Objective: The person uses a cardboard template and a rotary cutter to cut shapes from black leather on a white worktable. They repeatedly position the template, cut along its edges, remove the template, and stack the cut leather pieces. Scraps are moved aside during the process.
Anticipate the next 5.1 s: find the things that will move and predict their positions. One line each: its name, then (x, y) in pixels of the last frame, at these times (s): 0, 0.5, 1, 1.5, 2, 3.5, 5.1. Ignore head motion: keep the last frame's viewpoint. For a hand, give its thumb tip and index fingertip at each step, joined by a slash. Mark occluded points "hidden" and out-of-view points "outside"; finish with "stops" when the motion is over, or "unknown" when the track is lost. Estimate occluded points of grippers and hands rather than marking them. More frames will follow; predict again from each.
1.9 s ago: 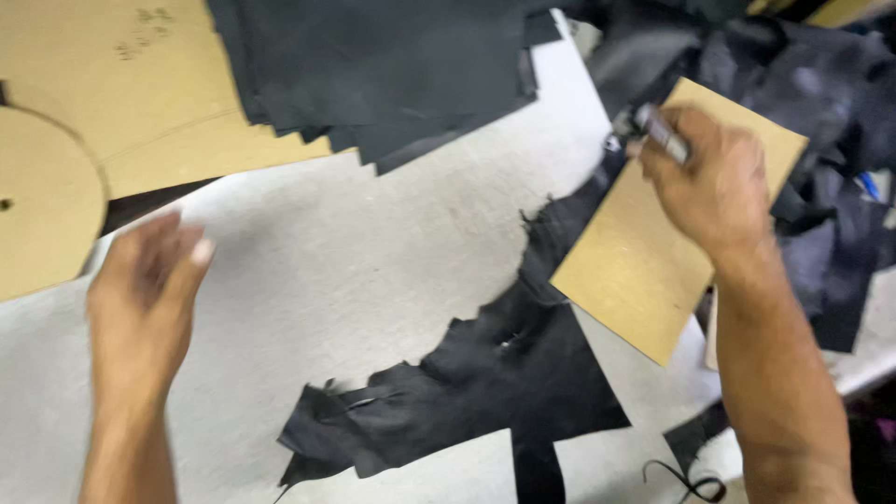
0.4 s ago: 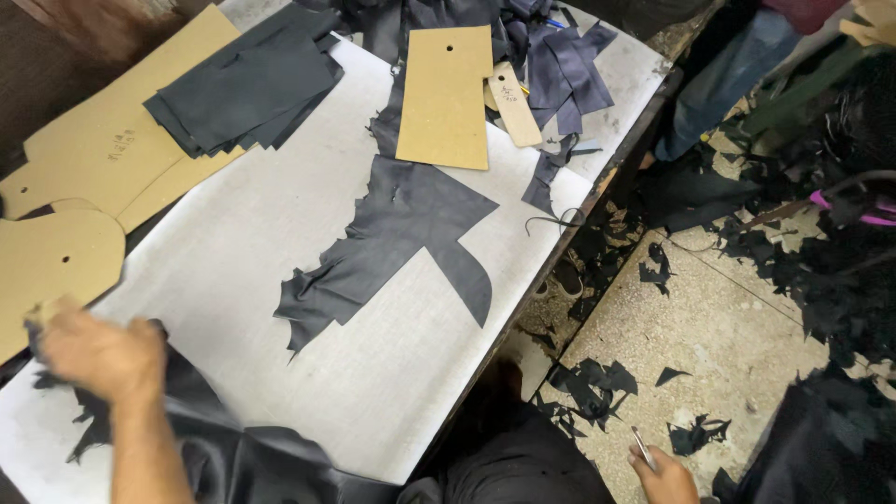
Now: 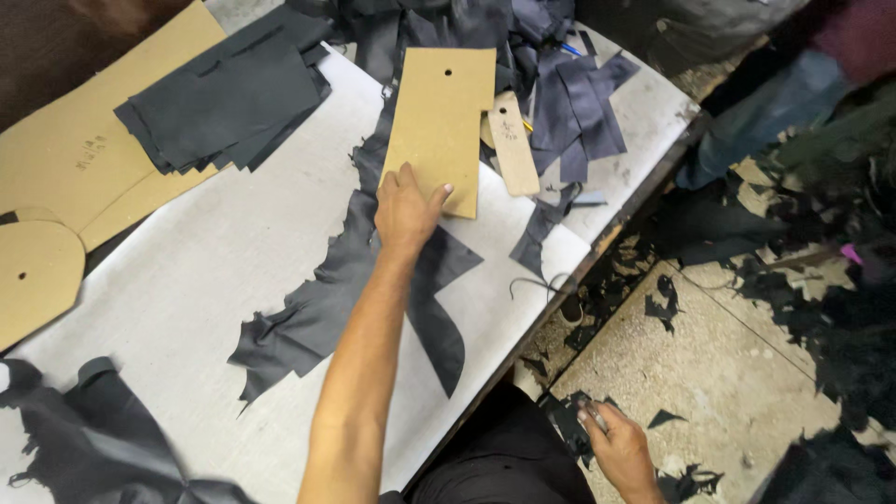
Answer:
notched cardboard template: (440, 133) (427, 125) (674, 372) outside hidden hidden hidden
silver cutting knife: (594, 416) (607, 257) outside outside outside (470, 246) (446, 120)
long ragged black leather piece: (357, 259) (357, 259) (357, 259) (357, 259) (357, 259) (378, 249) (392, 248)
left hand: (457, 184)/(403, 153) (397, 157)/(393, 160) (551, 390)/(554, 348) (577, 434)/(584, 412) (606, 472)/(606, 448) (289, 344)/(278, 365) (454, 330)/(416, 263)
right hand: (579, 403)/(583, 391) (588, 267)/(580, 253) (673, 444)/(669, 425) outside outside (474, 256)/(492, 251) (453, 140)/(471, 140)

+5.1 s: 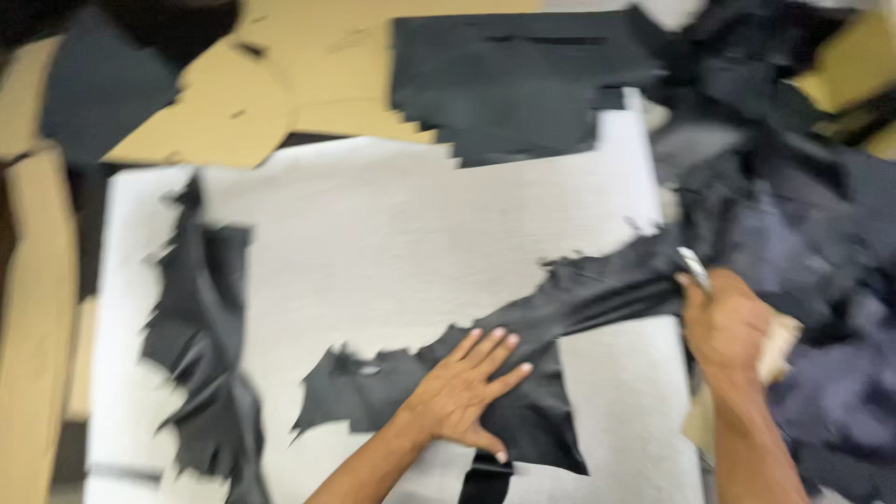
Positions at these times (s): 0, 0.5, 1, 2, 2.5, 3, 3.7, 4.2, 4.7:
silver cutting knife: (696, 270) (583, 340) (570, 341) (652, 362) (669, 385) stops
long ragged black leather piece: (518, 343) (507, 340) (498, 354) (523, 377) (537, 363) (540, 366) (542, 346) stops
long rectangular cardboard template: (42, 301) (42, 301) (42, 301) (42, 301) (42, 301) (42, 301) (70, 344) (124, 328) (496, 420)
left hand: (505, 465)/(527, 365) (515, 467)/(529, 391) (421, 432)/(399, 365) (333, 386)/(320, 378) (326, 383)/(312, 395) (323, 384)/(315, 383) (75, 397)/(13, 389) (137, 457)/(111, 415) (386, 438)/(392, 413)
right hand: (678, 278)/(697, 294) (553, 314)/(577, 326) (536, 336)/(570, 337) (596, 395)/(622, 376) (426, 420)/(464, 359) (391, 435)/(428, 372) (312, 426)/(336, 364) (349, 456)/(361, 396) (618, 434)/(624, 408)

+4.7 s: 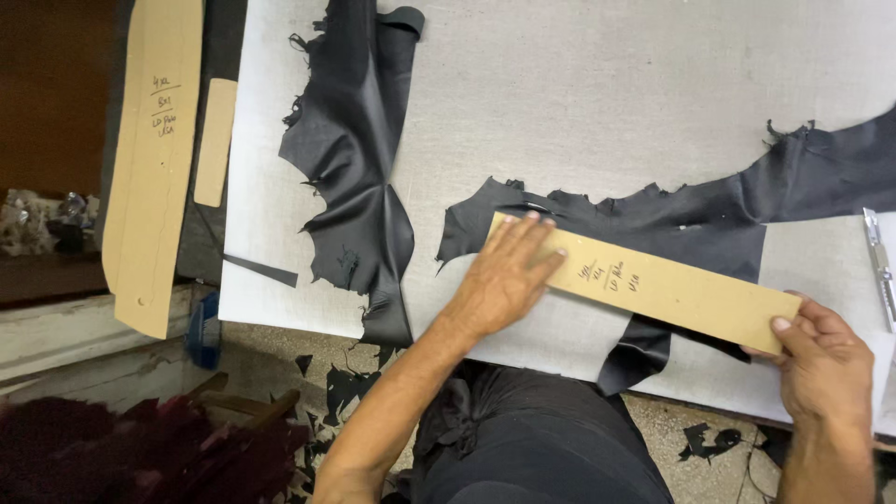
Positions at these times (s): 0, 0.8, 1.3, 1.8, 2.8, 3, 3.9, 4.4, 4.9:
silver cutting knife: (881, 266) (881, 266) (881, 266) (881, 266) (885, 215) (617, 194) (527, 168) (566, 225) (765, 309)
long rectangular cardboard template: (644, 283) (603, 260) stops
left hand: (537, 274)/(550, 250) (473, 251)/(480, 222) (477, 255)/(486, 224) (477, 251)/(487, 224) (589, 268)/(528, 218) (592, 263)/(528, 215) (608, 275)/(546, 224) (591, 278)/(511, 226) (671, 312)/(675, 266)
right hand: (774, 318)/(780, 298) (731, 303)/(754, 296) (723, 326)/(739, 310) (719, 323)/(735, 310) (853, 231)/(859, 208) (642, 199)/(626, 185) (543, 168)/(528, 161) (610, 259)/(589, 228) (759, 326)/(770, 305)

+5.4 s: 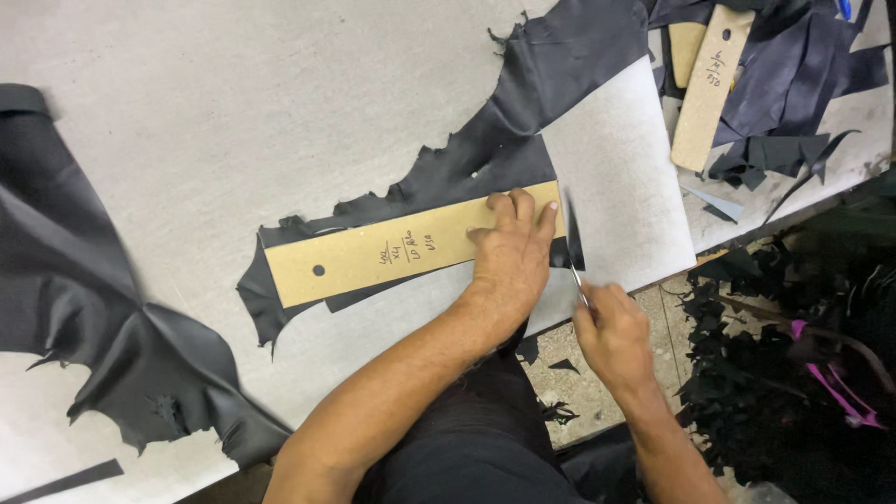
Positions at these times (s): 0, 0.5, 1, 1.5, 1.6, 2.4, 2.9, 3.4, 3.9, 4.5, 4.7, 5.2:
silver cutting knife: (581, 287) (560, 303) (306, 305) (551, 244) (604, 229) (613, 223) (687, 82) (746, 56) stops
black leather strip with X mark: hidden hidden hidden hidden hidden hidden hidden hidden (347, 97) (414, 133) (392, 64) (392, 64)
black leather strip with X mark: hidden hidden hidden hidden hidden hidden hidden outside (418, 91) (488, 47) (502, 25) (487, 23)
triangular black leather sliver: (574, 235) (604, 217) stops
left hand: (536, 250)/(547, 202) (335, 254)/(352, 248) (322, 260)/(396, 234) (278, 278)/(376, 247) (280, 277)/(369, 244) (431, 259)/(407, 181) (398, 269)/(394, 257) (370, 253)/(357, 234) (440, 147)/(399, 78) (447, 83)/(418, 36) (440, 54)/outside (445, 254)/(419, 228)
right hand: (580, 284)/(581, 270) (587, 317)/(573, 299) (343, 307)/(315, 291) (573, 240)/(540, 231) (629, 227)/(606, 222) (603, 214)/(612, 207) (660, 88)/(684, 68) outside (509, 75)/(487, 42) (627, 50)/(644, 6) (623, 35)/outside (590, 122)/(592, 89)

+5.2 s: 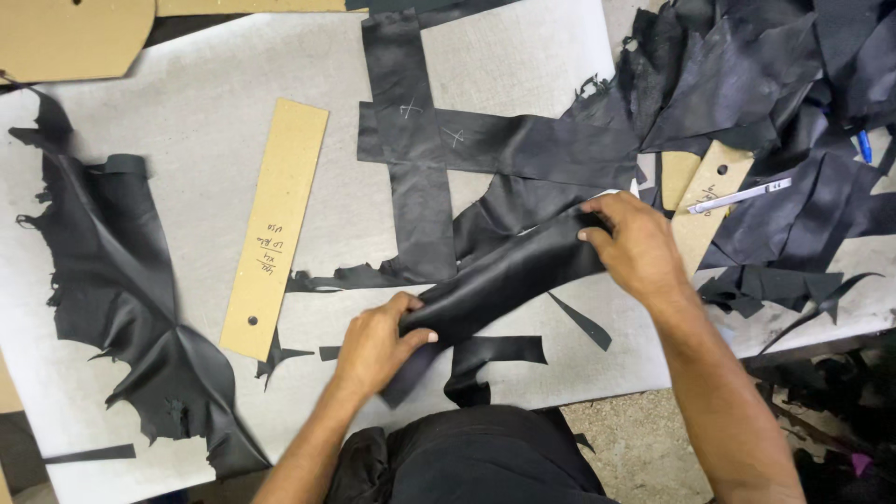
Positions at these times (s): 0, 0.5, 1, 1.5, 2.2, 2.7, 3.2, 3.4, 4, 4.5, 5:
plain black leather strip: (497, 287) (491, 301) (497, 296) (493, 167) (480, 153) (474, 179) (510, 177) (510, 176) (507, 181) (508, 187) hidden
black leather strip with X mark: (413, 154) (413, 154) (413, 154) (413, 154) (409, 150) (391, 172) (494, 158) (504, 149) (510, 153) (508, 156) hidden
left hand: (431, 328)/(414, 299) (401, 345)/(388, 334) (462, 302)/(435, 240) (427, 227)/(411, 203) (458, 198)/(437, 202) (433, 181)/(359, 145) (392, 166)/(393, 142) (376, 118)/(365, 81) (430, 167)/(425, 138) (403, 154)/(390, 135) unknown
right hand: (585, 227)/(590, 198) (579, 273)/(589, 266) (556, 226)/(538, 211) (401, 51)/(390, 22) (393, 46)/(382, 7) (403, 77)/(378, 47) (619, 135)/(638, 125) (603, 172)/(636, 156) (597, 175)/(616, 171) (613, 165)/(629, 155) outside

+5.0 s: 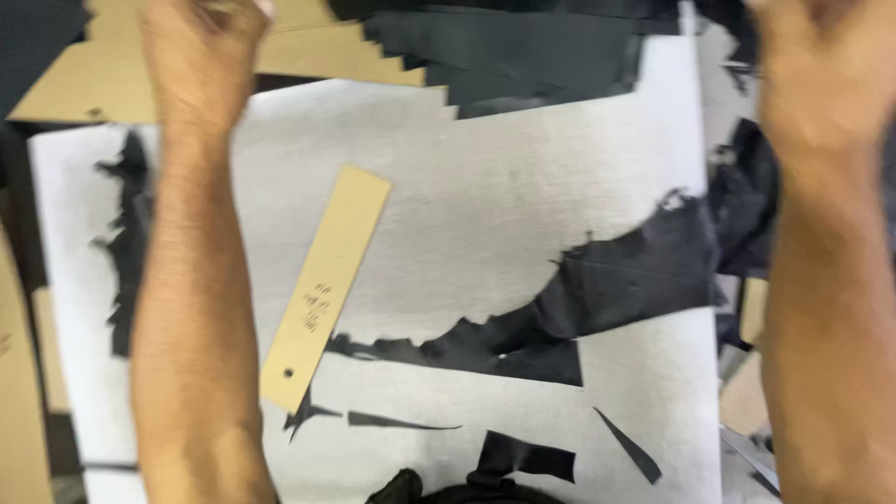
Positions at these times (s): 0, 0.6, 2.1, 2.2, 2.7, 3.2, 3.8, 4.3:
long ragged black leather piece: (532, 333) (532, 333) (532, 333) (532, 333) (532, 333) (532, 333) (532, 333) (506, 329)
long rectangular cardboard template: (326, 288) (303, 328) hidden hidden hidden hidden hidden hidden
curved black leather offcut: (521, 456) (483, 466) (453, 494) (453, 494) (472, 452) (533, 432) outside hidden
spiky black leather offcut: (308, 413) (308, 413) (308, 413) (308, 413) (308, 413) (292, 392) hidden hidden
thin tapered black leather sliver: (389, 421) (389, 421) (389, 421) (389, 421) (389, 421) (389, 421) (355, 480) hidden
right hand: (754, 49)/(780, 26) (512, 445)/(506, 435) outside outside (503, 438)/(508, 392) (598, 432)/(607, 417) outside (559, 345)/(574, 353)

